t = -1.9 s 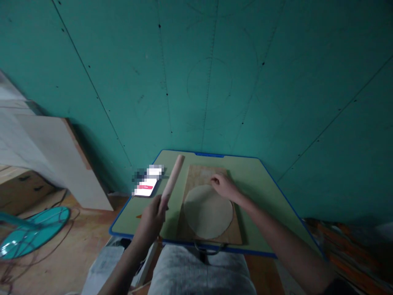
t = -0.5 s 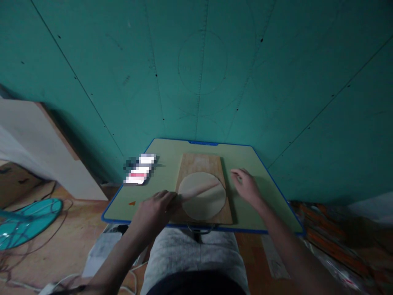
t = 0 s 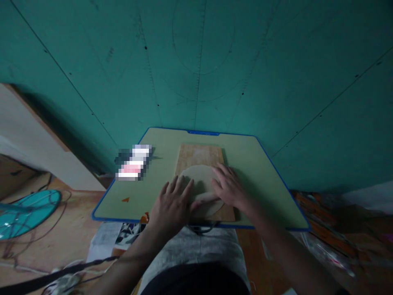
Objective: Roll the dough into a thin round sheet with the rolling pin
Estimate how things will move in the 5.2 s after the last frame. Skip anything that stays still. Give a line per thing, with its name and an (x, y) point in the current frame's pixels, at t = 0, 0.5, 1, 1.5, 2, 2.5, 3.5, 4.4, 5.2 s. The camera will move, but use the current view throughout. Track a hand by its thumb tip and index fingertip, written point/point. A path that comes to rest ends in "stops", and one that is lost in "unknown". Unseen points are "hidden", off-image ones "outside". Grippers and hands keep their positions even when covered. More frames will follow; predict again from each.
wooden rolling pin: (195, 200) (199, 190) (198, 192) (185, 186) (196, 203) (193, 186) (192, 173) stops
left hand: (197, 199)/(193, 182) (189, 189)/(192, 179) (186, 203)/(191, 189) (192, 183)/(181, 167) (202, 214)/(192, 189) (200, 186)/(190, 165) (191, 163)/(183, 153) (191, 172)/(184, 160) (189, 168)/(182, 159)
right hand: (212, 178)/(209, 167) (217, 166)/(208, 160) (215, 180)/(210, 170) (187, 168)/(187, 159) (203, 198)/(200, 182) (197, 176)/(196, 165) (197, 158)/(195, 148) (198, 169)/(197, 159) (200, 163)/(201, 154)

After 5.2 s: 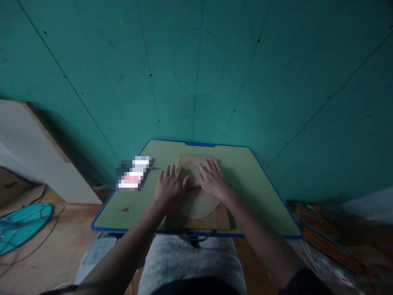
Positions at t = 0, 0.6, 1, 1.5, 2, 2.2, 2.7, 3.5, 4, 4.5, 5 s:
wooden rolling pin: (190, 185) (191, 219) (190, 206) (192, 189) (158, 181) (155, 182) (158, 183) (174, 184) (181, 193) (186, 215) (185, 214)
round dough sheet: (198, 195) (198, 195) (198, 195) (198, 195) (196, 194) (197, 194) (193, 197) (193, 199) stops
left hand: (187, 179)/(180, 171) (182, 222)/(190, 210) (195, 209)/(184, 188) (186, 197)/(185, 193) (169, 191)/(165, 192) (167, 191)/(166, 190) (166, 194)/(167, 190) (175, 199)/(175, 197) (176, 207)/(179, 192) (176, 218)/(178, 216) (192, 216)/(188, 194)
right hand: (197, 175)/(198, 166) (210, 207)/(208, 202) (200, 189)/(198, 178) (211, 168)/(206, 159) (218, 189)/(214, 188) (217, 190)/(213, 188) (215, 196)/(212, 192) (193, 197)/(194, 184) (203, 208)/(205, 189) (223, 206)/(220, 190) (211, 202)/(208, 190)

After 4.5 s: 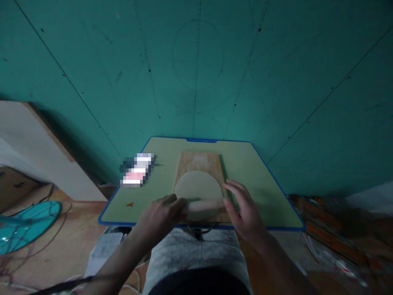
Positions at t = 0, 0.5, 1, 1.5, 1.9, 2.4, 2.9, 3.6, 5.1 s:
wooden rolling pin: (189, 207) (188, 207) (190, 202) (193, 205) (194, 191) (194, 212) (195, 198) (196, 200) (192, 172)
left hand: (180, 211)/(182, 209) (195, 209)/(191, 188) (197, 198)/(191, 182) (207, 206)/(199, 188) (205, 179)/(198, 167) (205, 227)/(201, 204) (212, 202)/(201, 179) (198, 198)/(196, 182) (192, 160)/(188, 155)
right hand: (225, 198)/(222, 183) (214, 195)/(210, 184) (214, 185)/(210, 174) (223, 194)/(218, 183) (218, 174)/(215, 166) (224, 208)/(217, 198) (219, 184)/(214, 176) (207, 189)/(206, 180) (204, 153)/(202, 152)

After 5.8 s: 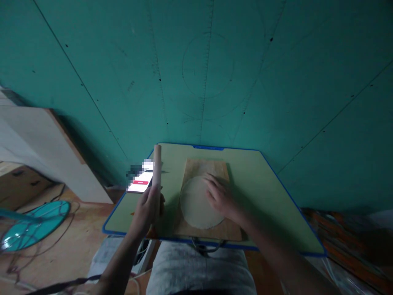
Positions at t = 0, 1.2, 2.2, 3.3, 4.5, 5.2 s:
wooden rolling pin: (157, 179) (163, 183) stops
round dough sheet: (203, 202) (204, 202) (205, 203) (209, 208) (204, 204) (203, 205)
left hand: (159, 185)/(162, 191) (167, 192)/(165, 201) stops
right hand: (208, 188)/(202, 178) (235, 190)/(233, 178) (198, 191)/(194, 181) (207, 238)/(203, 205) (190, 220)/(187, 215) (200, 204)/(200, 184)

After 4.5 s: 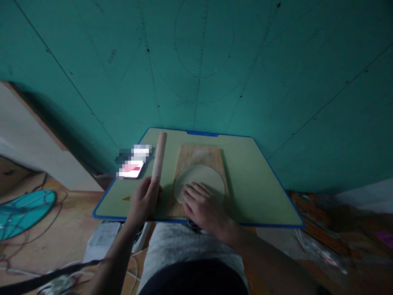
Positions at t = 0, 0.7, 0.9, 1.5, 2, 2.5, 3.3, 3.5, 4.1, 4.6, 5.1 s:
wooden rolling pin: (157, 168) (156, 168) (158, 168) (184, 173) (194, 193) (205, 206) (209, 214) (205, 214) (228, 221) (271, 205) (272, 206)
left hand: (161, 179)/(159, 187) (160, 179)/(159, 187) (161, 179)/(159, 187) (176, 187)/(173, 186) (202, 209)/(201, 186) (207, 229)/(208, 201) (192, 241)/(207, 219) (194, 237)/(201, 213) (211, 224)/(232, 209) (205, 169)/(197, 172) (197, 164)/(196, 167)
right hand: (185, 203)/(181, 199) (194, 188)/(194, 169) (206, 186)/(204, 169) (211, 151)/(207, 142) (198, 173)/(194, 161) (218, 191)/(212, 180) (236, 217)/(228, 197) (228, 209)/(221, 191) (240, 217)/(233, 207) (270, 211)/(269, 213) (268, 211)/(267, 214)

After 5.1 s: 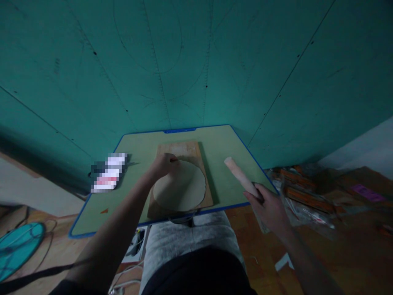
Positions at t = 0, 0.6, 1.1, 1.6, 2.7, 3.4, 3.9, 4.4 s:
wooden rolling pin: (249, 185) (230, 181) (207, 180) (209, 179) (207, 173) (242, 169) (241, 167) (203, 173)
round dough sheet: (179, 185) (178, 177) stops
left hand: (177, 162)/(177, 165) (185, 172)/(178, 159) (170, 172)/(169, 161) (171, 172)/(162, 158) (168, 171)/(163, 160) (194, 168)/(185, 160) (196, 173)/(186, 159) (179, 186)/(158, 174)
right hand: (245, 191)/(247, 193) (230, 186)/(226, 179) (193, 182)/(189, 174) (184, 176)/(185, 162) (180, 177)/(183, 162) (233, 167)/(229, 159) (232, 162)/(227, 156) (187, 174)/(181, 170)

